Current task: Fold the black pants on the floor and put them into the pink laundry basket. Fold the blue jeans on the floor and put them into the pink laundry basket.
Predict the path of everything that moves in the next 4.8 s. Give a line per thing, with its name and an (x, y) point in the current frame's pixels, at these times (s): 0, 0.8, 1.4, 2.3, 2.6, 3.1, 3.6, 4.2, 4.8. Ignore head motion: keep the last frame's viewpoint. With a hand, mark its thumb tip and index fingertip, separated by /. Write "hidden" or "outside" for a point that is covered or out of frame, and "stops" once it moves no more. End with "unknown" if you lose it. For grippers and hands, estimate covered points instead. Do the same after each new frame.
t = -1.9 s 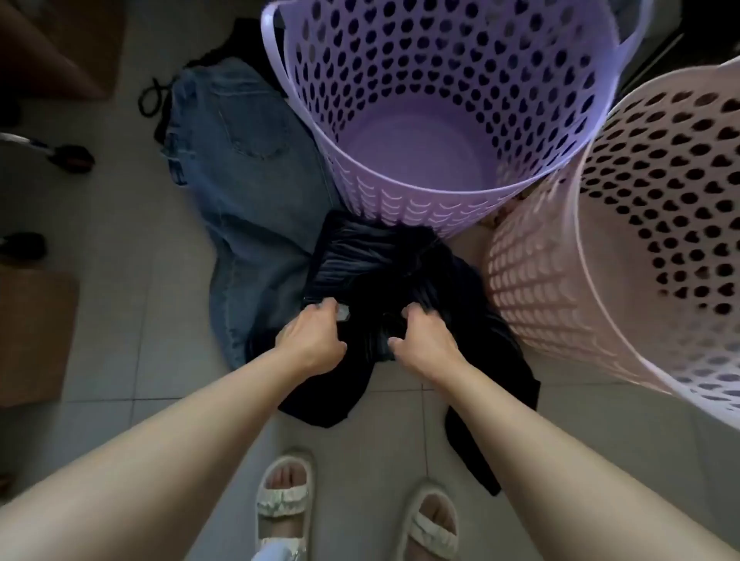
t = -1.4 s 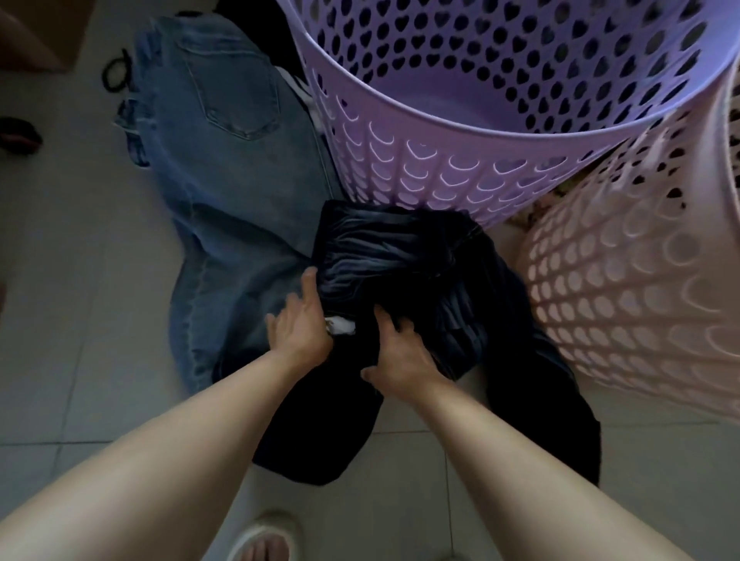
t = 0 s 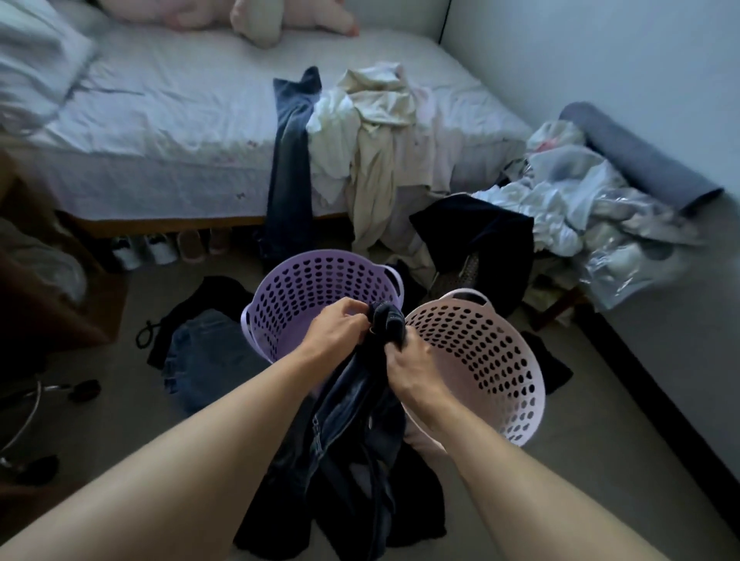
black velvety pants: (353, 428) (398, 296) (539, 142) (617, 203) (527, 308) (483, 371) (446, 376) stops
left hand: (369, 323)/(375, 315) (374, 256)/(373, 227) outside outside (637, 171)/(663, 162) (557, 277)/(542, 258) (481, 319)/(478, 314) (270, 344)/(271, 340) (209, 414)/(208, 408)
right hand: (385, 339)/(390, 336) (601, 51)/(575, 97) outside outside (717, 203)/(720, 170) (584, 301)/(591, 274) (511, 334)/(516, 310) (309, 354)/(328, 330) (235, 411)/(244, 388)

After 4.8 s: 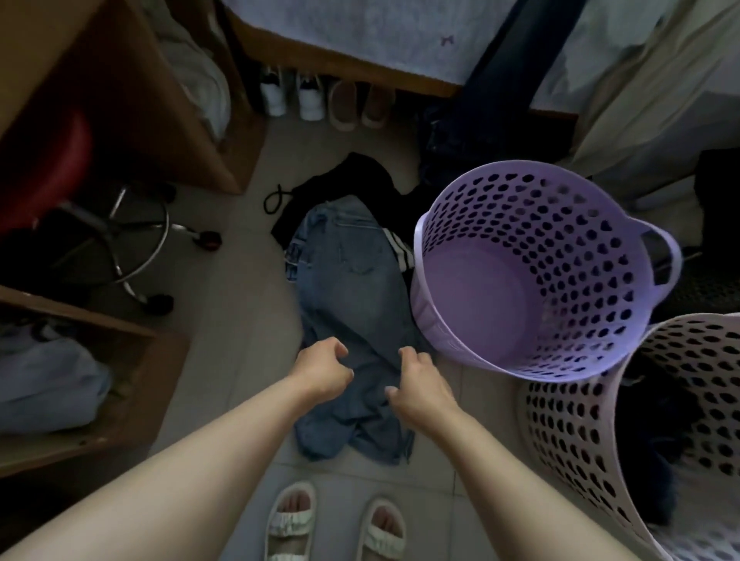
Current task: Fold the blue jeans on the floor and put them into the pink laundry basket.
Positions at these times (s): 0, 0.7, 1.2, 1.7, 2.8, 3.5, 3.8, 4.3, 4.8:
blue jeans: (353, 312) (353, 312) (345, 303) (340, 314) (395, 258) hidden hidden hidden hidden
left hand: (351, 368)/(346, 353) (328, 337)/(306, 310) (336, 302)/(304, 294) (334, 308)/(322, 285) unknown
right hand: (387, 382)/(401, 348) (351, 341)/(362, 315) (352, 319)/(352, 319) (353, 317)/(354, 315) unknown

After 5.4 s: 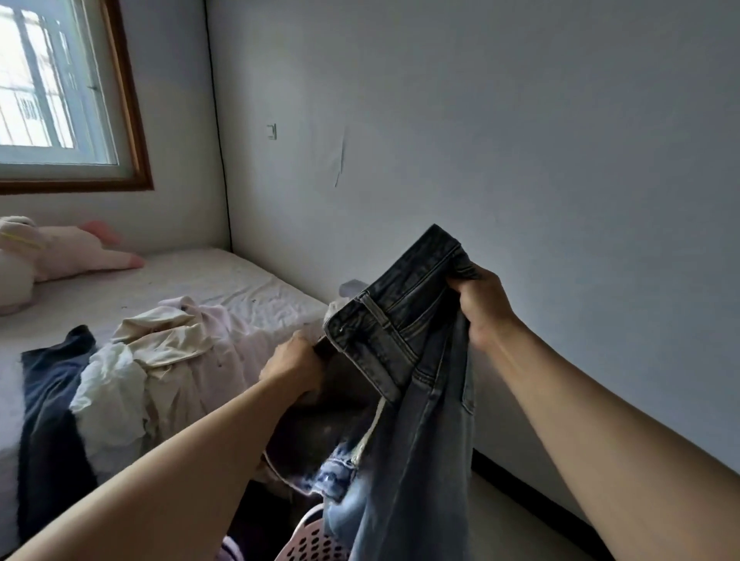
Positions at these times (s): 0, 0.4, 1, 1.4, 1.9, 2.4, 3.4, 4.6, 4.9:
blue jeans: (405, 405) (386, 454) (399, 493) (373, 540) outside stops
pink laundry basket: (312, 540) (312, 540) (312, 540) (312, 540) (312, 540) (312, 540) (312, 540) (315, 544) (322, 553)
left hand: (309, 357)/(308, 350) (353, 355)/(349, 350) (404, 402)/(393, 390) (366, 452)/(361, 441) outside/(346, 551) outside outside (297, 544)/(316, 536) (301, 540)/(313, 536)
right hand: (436, 281)/(429, 274) (454, 341)/(445, 328) (457, 431)/(440, 415) (413, 493)/(399, 467) outside/(398, 554) outside outside outside outside

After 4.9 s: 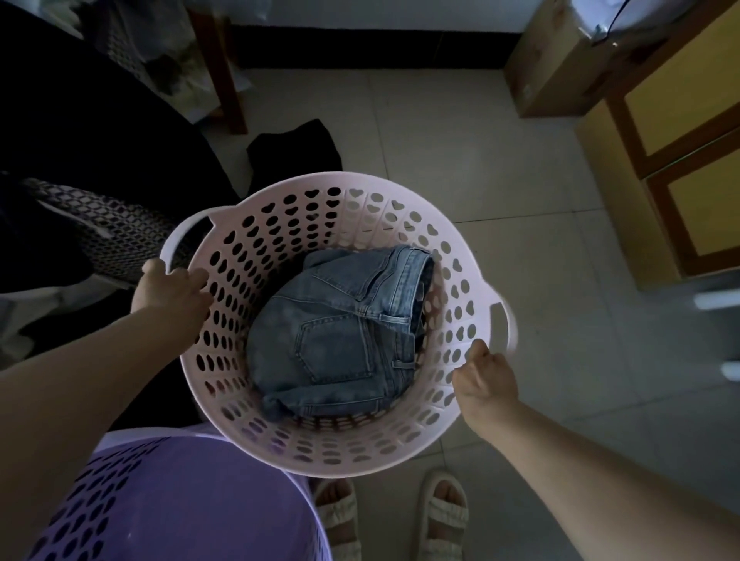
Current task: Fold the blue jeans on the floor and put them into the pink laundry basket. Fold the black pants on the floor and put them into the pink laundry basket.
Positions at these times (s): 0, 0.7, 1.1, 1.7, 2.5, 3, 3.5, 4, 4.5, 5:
pink laundry basket: (338, 324) (392, 265) (453, 221) (469, 207) (482, 201) stops
black denim pants: (65, 369) (65, 369) (65, 369) (65, 369) (65, 369) (65, 369) (65, 369) (65, 369) (169, 272) (5, 187)
left hand: (195, 314)/(207, 290) (259, 265)/(265, 250) (349, 217)/(348, 211) (389, 221)/(386, 215) (418, 232)/(421, 189) (300, 253)/(300, 193) (209, 270)/(202, 219) (235, 325)/(239, 302) (203, 356)/(202, 352) (189, 285)/(155, 252)
right hand: (469, 376)/(466, 369) (545, 278)/(532, 273) (601, 227)/(586, 224) (601, 217)/(593, 212) (558, 214)/(538, 189) (441, 201)/(418, 170) (300, 209)/(278, 191) (284, 272)/(264, 264) (269, 271)/(261, 267) (183, 235)/(194, 251)

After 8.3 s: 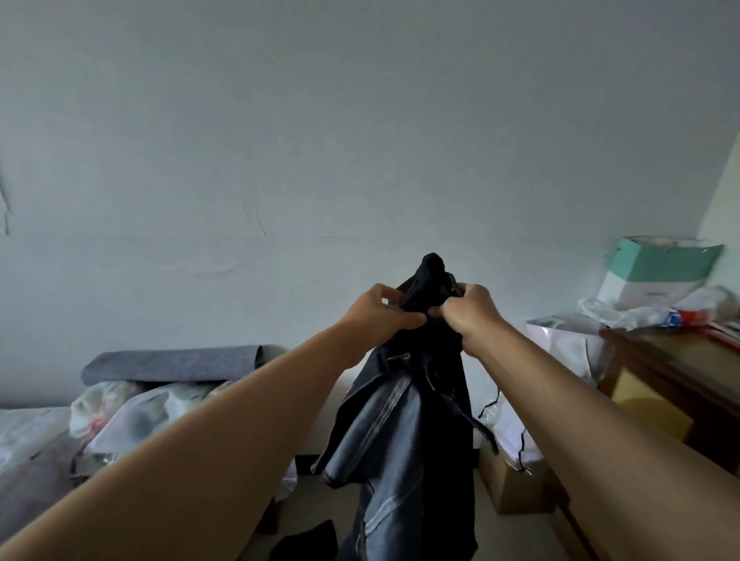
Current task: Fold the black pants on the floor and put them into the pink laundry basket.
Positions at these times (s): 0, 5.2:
black denim pants: (410, 422) outside
left hand: (422, 318)/(404, 298) outside
right hand: (430, 313)/(430, 299) outside

